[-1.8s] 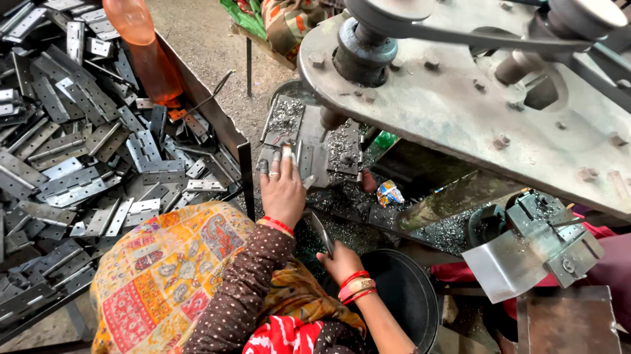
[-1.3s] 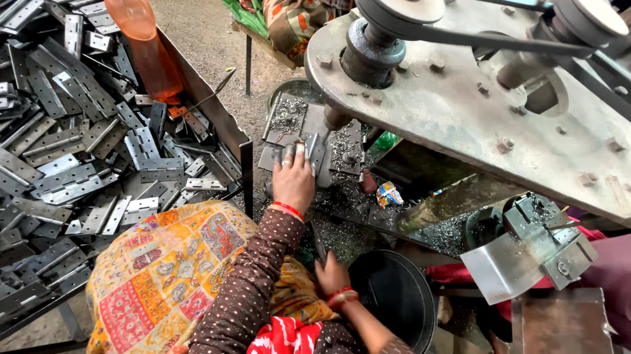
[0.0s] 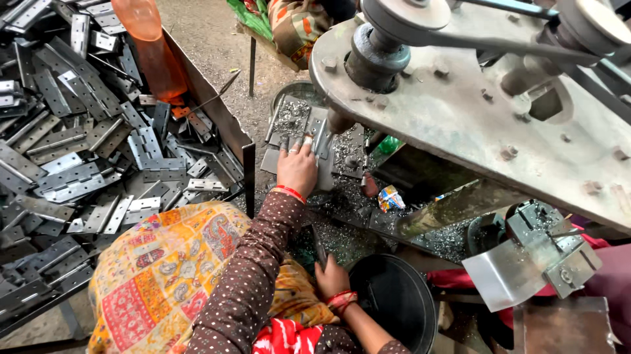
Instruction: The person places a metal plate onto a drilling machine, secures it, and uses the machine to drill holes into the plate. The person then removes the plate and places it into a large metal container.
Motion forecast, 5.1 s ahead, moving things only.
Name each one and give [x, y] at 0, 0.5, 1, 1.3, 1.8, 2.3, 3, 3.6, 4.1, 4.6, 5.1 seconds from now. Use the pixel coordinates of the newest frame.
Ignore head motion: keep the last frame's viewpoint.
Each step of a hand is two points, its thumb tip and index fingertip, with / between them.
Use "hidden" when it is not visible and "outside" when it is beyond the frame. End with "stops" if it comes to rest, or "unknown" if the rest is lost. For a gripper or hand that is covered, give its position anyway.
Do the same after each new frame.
metal drill lever handle: [318, 246] [322, 249] [333, 239] [335, 237] [334, 238] [326, 238] [328, 238] [324, 240] [320, 248] stops
steel hinge plate: [315, 139] [318, 129] [319, 127] [320, 126] [320, 126] [320, 126] [320, 126] [320, 126] [320, 126] hidden hidden
steel hinge plate: hidden hidden hidden [102, 218] [141, 198] [300, 168] [316, 161] [316, 160] [315, 157] [320, 151] [321, 138]
left hand: [311, 160]/[310, 157] [316, 155]/[315, 153] [206, 187]/[207, 178] [133, 213]/[115, 203] [143, 205]/[139, 200] [311, 203]/[307, 175] [321, 180]/[315, 169] [315, 175]/[312, 166] [312, 176]/[309, 165] [316, 168]/[314, 162] [317, 162]/[315, 157]
right hand: [315, 263]/[325, 261] [319, 262]/[330, 262] [330, 262]/[343, 261] [329, 259]/[342, 260] [329, 260]/[342, 259] [322, 260]/[338, 257] [322, 260]/[338, 259] [321, 261]/[336, 257] [317, 264]/[327, 262] stops

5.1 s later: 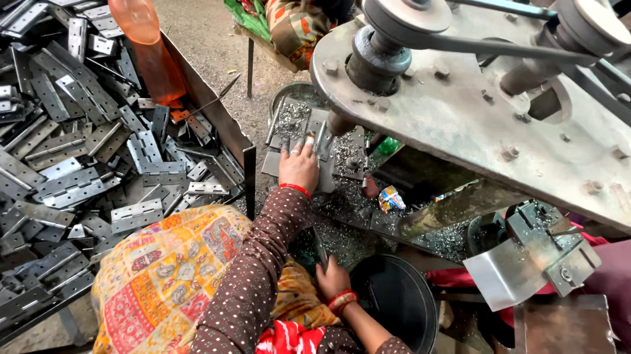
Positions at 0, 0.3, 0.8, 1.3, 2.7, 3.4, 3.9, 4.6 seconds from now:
metal drill lever handle: [320, 248] [325, 246] [321, 247] [324, 239] [324, 245] [323, 247] [325, 241] [335, 237]
steel hinge plate: [317, 139] [317, 144] [316, 130] [323, 196] [315, 157] [318, 142] [314, 133] [318, 124]
left hand: [314, 163]/[312, 157] [312, 167]/[311, 163] [312, 158]/[311, 156] [313, 210]/[314, 200] [308, 175]/[308, 162] [313, 167]/[310, 159] [309, 166]/[308, 158] [163, 200]/[162, 197]
right hand: [318, 266]/[329, 265] [321, 265]/[335, 261] [318, 265]/[329, 263] [319, 260]/[333, 259] [321, 265]/[337, 259] [320, 268]/[333, 267] [320, 264]/[334, 263] [330, 260]/[342, 260]

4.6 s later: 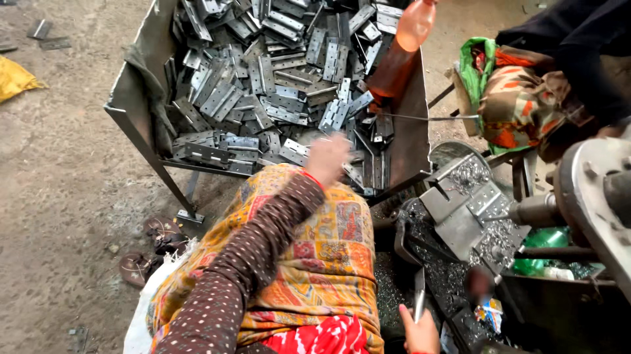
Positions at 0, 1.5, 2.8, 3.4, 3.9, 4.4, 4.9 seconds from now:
metal drill lever handle: [419, 293] [413, 289] [409, 289] [396, 289] stops
steel hinge plate: hidden [481, 232] [484, 218] [485, 223] [489, 218] [496, 211] [500, 206]
left hand: [341, 157]/[342, 155] [454, 242]/[459, 226] [459, 230]/[462, 219] [459, 234]/[459, 223] [467, 228]/[464, 219] stops
right hand: [400, 306]/[408, 317] [397, 303]/[406, 313] [395, 300]/[406, 308] [383, 302]/[394, 308] [383, 301]/[392, 307] [386, 301]/[394, 308] [386, 304]/[393, 313]

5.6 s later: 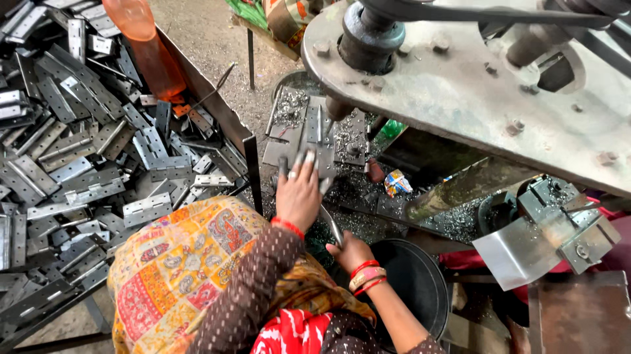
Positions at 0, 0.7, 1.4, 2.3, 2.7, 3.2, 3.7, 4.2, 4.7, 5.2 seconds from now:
metal drill lever handle: [332, 226] [330, 223] [327, 226] [331, 232] [328, 234] [326, 236] [329, 235] [345, 223] [349, 226] [335, 230]
steel hinge plate: [317, 126] [322, 174] [311, 155] [320, 138] [318, 134] [317, 127] [316, 115] stops
steel hinge plate: hidden hidden hidden hidden hidden hidden hidden hidden [32, 237] [196, 162]
left hand: [323, 179]/[313, 163] [313, 190]/[315, 178] [308, 179]/[302, 158] [314, 159]/[313, 152] [313, 159]/[310, 151] [311, 153]/[310, 143] [316, 149]/[316, 147] [125, 221]/[114, 214] [55, 230]/[52, 230] [201, 187]/[201, 169]
right hand: [326, 246]/[342, 243] [324, 244]/[342, 243] [324, 249]/[340, 246] [328, 254]/[343, 251] [326, 252]/[337, 249] [325, 252]/[336, 249] [327, 251]/[338, 247] [342, 248]/[352, 247] [340, 247]/[351, 246] [332, 252]/[346, 249]

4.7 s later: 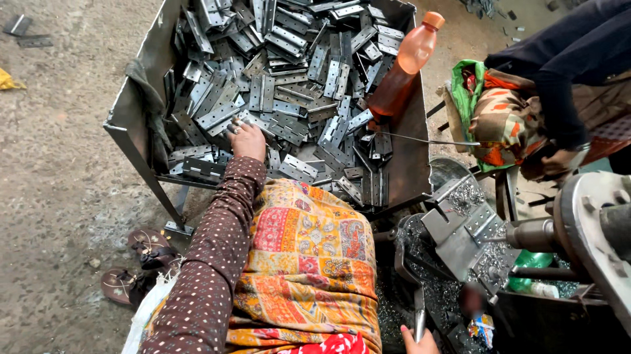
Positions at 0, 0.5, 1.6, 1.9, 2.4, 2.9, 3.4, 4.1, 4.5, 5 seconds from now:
metal drill lever handle: [419, 313] [411, 305] [408, 301] [392, 302] [393, 302] [397, 308] [406, 301] stops
steel hinge plate: [240, 123] [430, 185] [477, 239] [483, 237] [491, 233] [496, 229] [499, 222] [479, 270] [512, 256] [480, 252]
left hand: [253, 130]/[250, 128] [404, 200]/[419, 190] [454, 249]/[458, 237] [456, 249]/[459, 237] [463, 245]/[465, 237] [464, 238]/[464, 232] [465, 238]/[467, 232] [443, 274]/[452, 264] [487, 264]/[489, 255] [456, 259]/[462, 243]
right hand: [398, 322]/[405, 330] [395, 320]/[406, 329] [394, 316]/[405, 326] [379, 315]/[388, 321] [382, 315]/[390, 321] [386, 317]/[394, 324] [392, 319]/[402, 329] stops

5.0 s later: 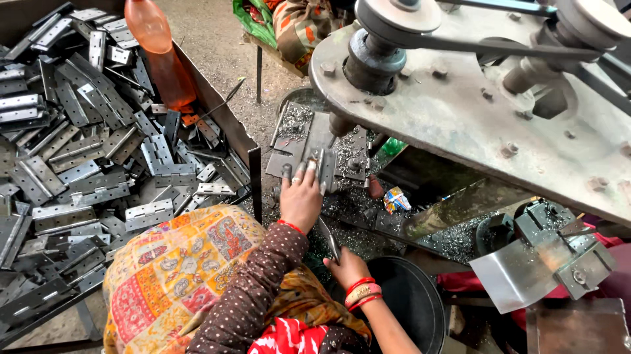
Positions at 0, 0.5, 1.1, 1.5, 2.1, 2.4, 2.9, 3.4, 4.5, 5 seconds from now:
metal drill lever handle: [328, 240] [324, 248] [323, 245] [329, 239] [328, 239] [324, 243] [333, 226] stops
steel hinge plate: [318, 168] [316, 157] [318, 143] [320, 142] [318, 132] [321, 124] stops
left hand: [318, 184]/[313, 168] [314, 172]/[309, 160] [317, 164]/[315, 158] [315, 164]/[313, 160] [315, 165]/[314, 162] [316, 160]/[316, 160] [267, 244]/[264, 224] [308, 258]/[317, 242] [157, 250]/[159, 240] [15, 307]/[21, 287]
right hand: [325, 260]/[340, 259] [323, 262]/[333, 261] [321, 260]/[331, 259] [326, 261]/[338, 260] [326, 261]/[338, 260] [321, 262]/[332, 260] [337, 249]/[352, 245] [336, 245]/[351, 241] [333, 241]/[351, 241] [334, 238]/[349, 241]

